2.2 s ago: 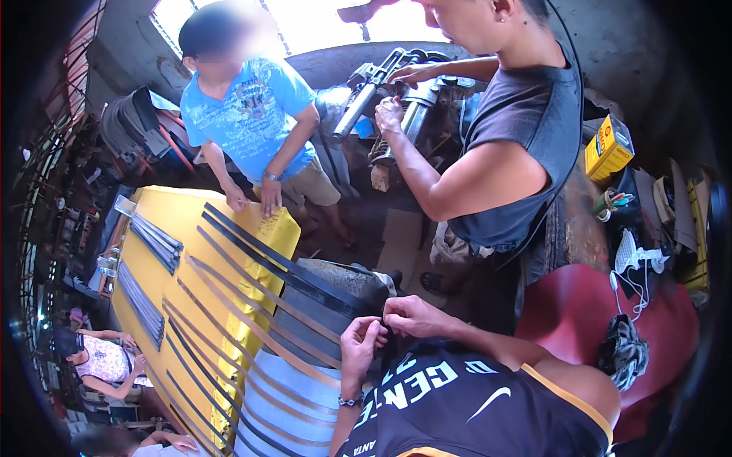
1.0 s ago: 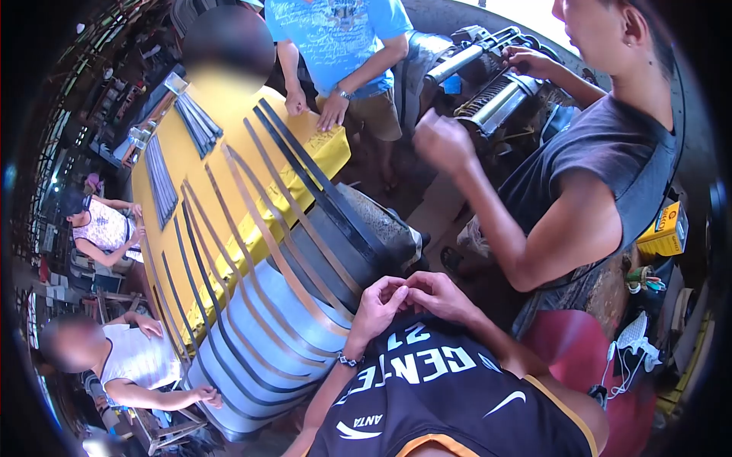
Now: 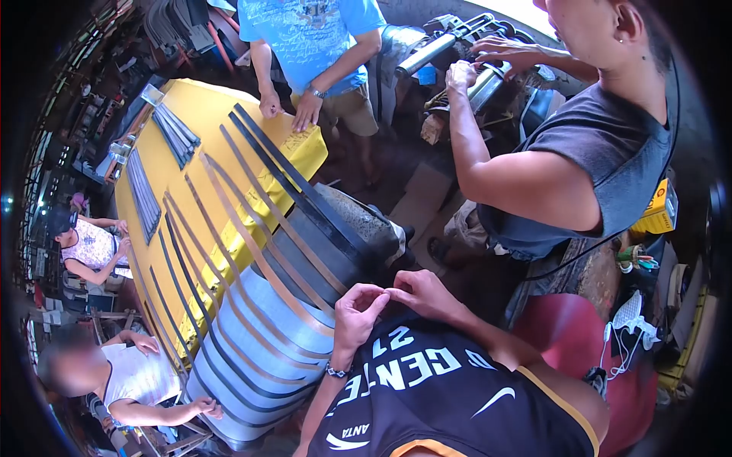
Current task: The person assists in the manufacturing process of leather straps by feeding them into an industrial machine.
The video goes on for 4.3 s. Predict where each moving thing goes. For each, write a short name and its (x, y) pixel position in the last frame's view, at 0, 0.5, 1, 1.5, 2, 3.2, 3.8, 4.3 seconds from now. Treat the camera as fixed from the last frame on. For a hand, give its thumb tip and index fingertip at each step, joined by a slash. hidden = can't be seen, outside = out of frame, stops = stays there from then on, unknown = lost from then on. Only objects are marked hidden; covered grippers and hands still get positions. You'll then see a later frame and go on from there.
small leather strip scrap: (388, 291) (388, 293) (387, 301) (387, 296) (401, 299) (373, 293) (352, 299) (344, 298)
left hand: (386, 296)/(383, 291) (388, 295)/(384, 295) (387, 301)/(387, 305) (381, 293)/(384, 295) (400, 299)/(400, 303) (368, 290)/(372, 294) (348, 298)/(353, 294) (339, 298)/(347, 296)
right hand: (388, 293)/(399, 292) (389, 293)/(406, 289) (388, 303)/(398, 301) (388, 294)/(395, 297) (401, 301)/(399, 302) (377, 291)/(377, 294) (349, 301)/(354, 302) (341, 303)/(348, 308)

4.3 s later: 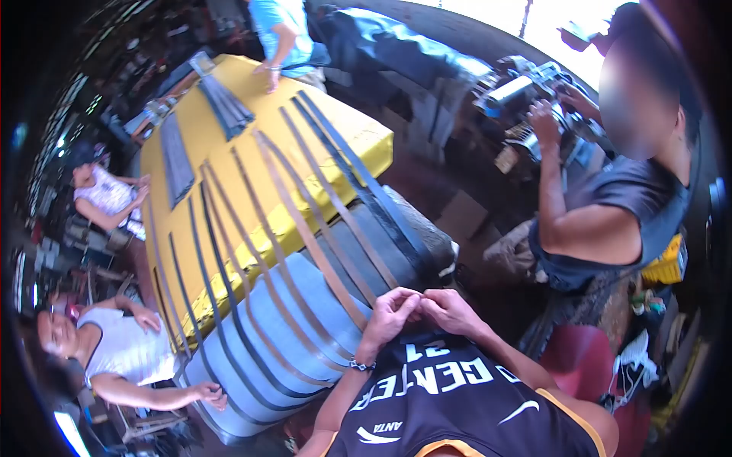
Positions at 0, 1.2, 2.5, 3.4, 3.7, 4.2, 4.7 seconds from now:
small leather strip scrap: (420, 298) (433, 289) (421, 310) (448, 271) (453, 234) hidden hidden
left hand: (416, 297)/(421, 297) (426, 288)/(433, 285) (416, 309)/(416, 313) (447, 267)/(447, 270) (454, 233)/(450, 232) (451, 223)/(445, 223) (438, 214)/(436, 219)
right hand: (420, 301)/(421, 309) (431, 287)/(434, 304) (433, 305)/(430, 307) (509, 263)/(505, 273) (578, 250)/(576, 250) (593, 240)/(593, 242) (566, 234)/(567, 232)

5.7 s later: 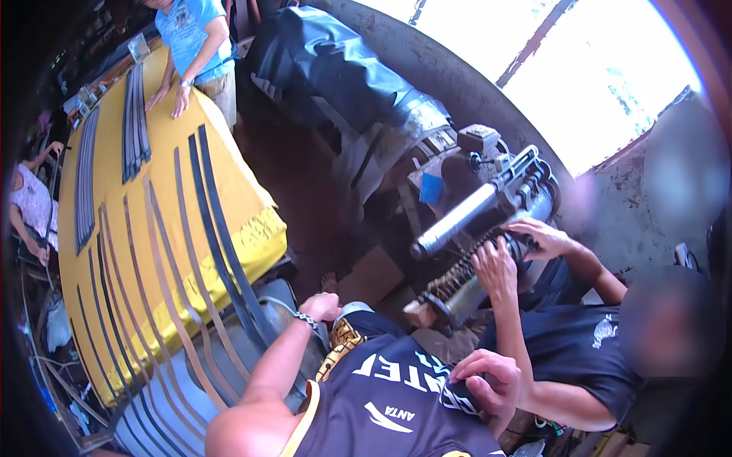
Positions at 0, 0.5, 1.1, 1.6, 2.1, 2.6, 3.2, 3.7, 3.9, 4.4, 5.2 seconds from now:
small leather strip scrap: hidden hidden hidden hidden (278, 161) hidden hidden hidden hidden (239, 113) (254, 138)
left hand: (341, 312)/(332, 312) (304, 190)/(304, 197) (268, 177)/(270, 182) (265, 180)/(266, 178) (265, 158)/(272, 168) (280, 158)/(279, 167) (288, 123)/(285, 128) (285, 110)/(282, 118) (263, 117)/(261, 124) (226, 119)/(228, 122) (258, 132)/(264, 138)
right hand: (464, 381)/(459, 375) (373, 247)/(369, 248) (292, 154)/(299, 158) (332, 169)/(334, 177) (356, 176)/(357, 185) (350, 138)/(351, 146) (392, 82)/(394, 84) (376, 88)/(380, 85) (345, 75)/(347, 76) (225, 91)/(232, 88) (201, 139)/(181, 145)

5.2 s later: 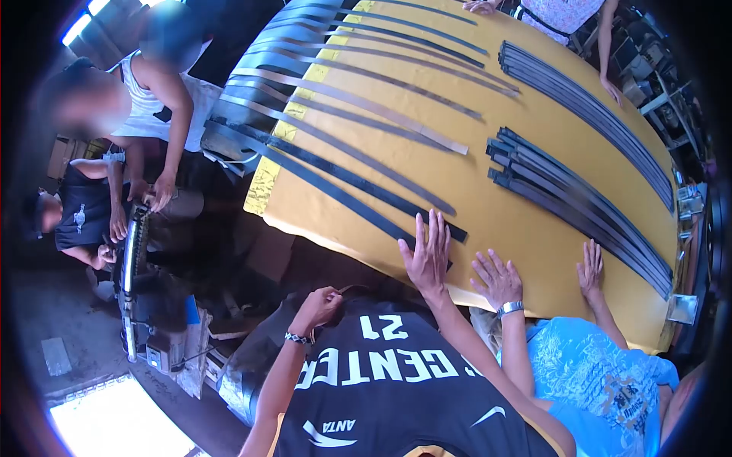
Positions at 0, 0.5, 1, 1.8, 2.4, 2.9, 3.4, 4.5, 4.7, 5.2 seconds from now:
small leather strip scrap: (347, 289) hidden hidden (265, 304) (263, 304) (261, 304) (257, 300) (253, 298) (252, 296) (257, 298)
left hand: (339, 297)/(338, 296) (333, 312)/(331, 312) (293, 288)/(296, 288) (275, 314)/(279, 313) (270, 319)/(277, 323) (267, 311)/(274, 315) (264, 306)/(269, 305) (261, 302)/(268, 304) stops
right hand: (403, 241)/(423, 214) (421, 242)/(428, 222) (305, 229)/(305, 216) (238, 196)/(235, 189) (238, 194)/(241, 193) (235, 193)/(241, 191) (235, 189)/(243, 187) (241, 190)/(247, 189) stops

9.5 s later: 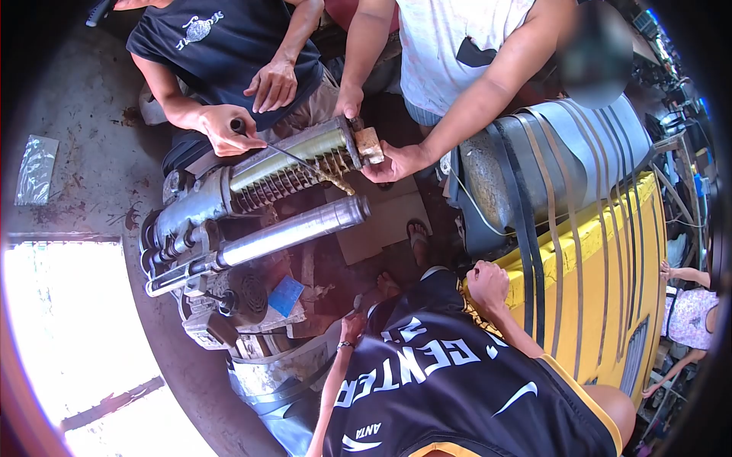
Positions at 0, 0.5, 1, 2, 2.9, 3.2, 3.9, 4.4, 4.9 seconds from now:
left hand: (363, 317)/(364, 318) (364, 316)/(364, 317) (362, 311)/(366, 315) (365, 316)/(369, 313) (364, 314)/(367, 312) (362, 312)/(364, 311) (350, 307)/(354, 307) (361, 306)/(362, 305) (359, 329)/(363, 331)

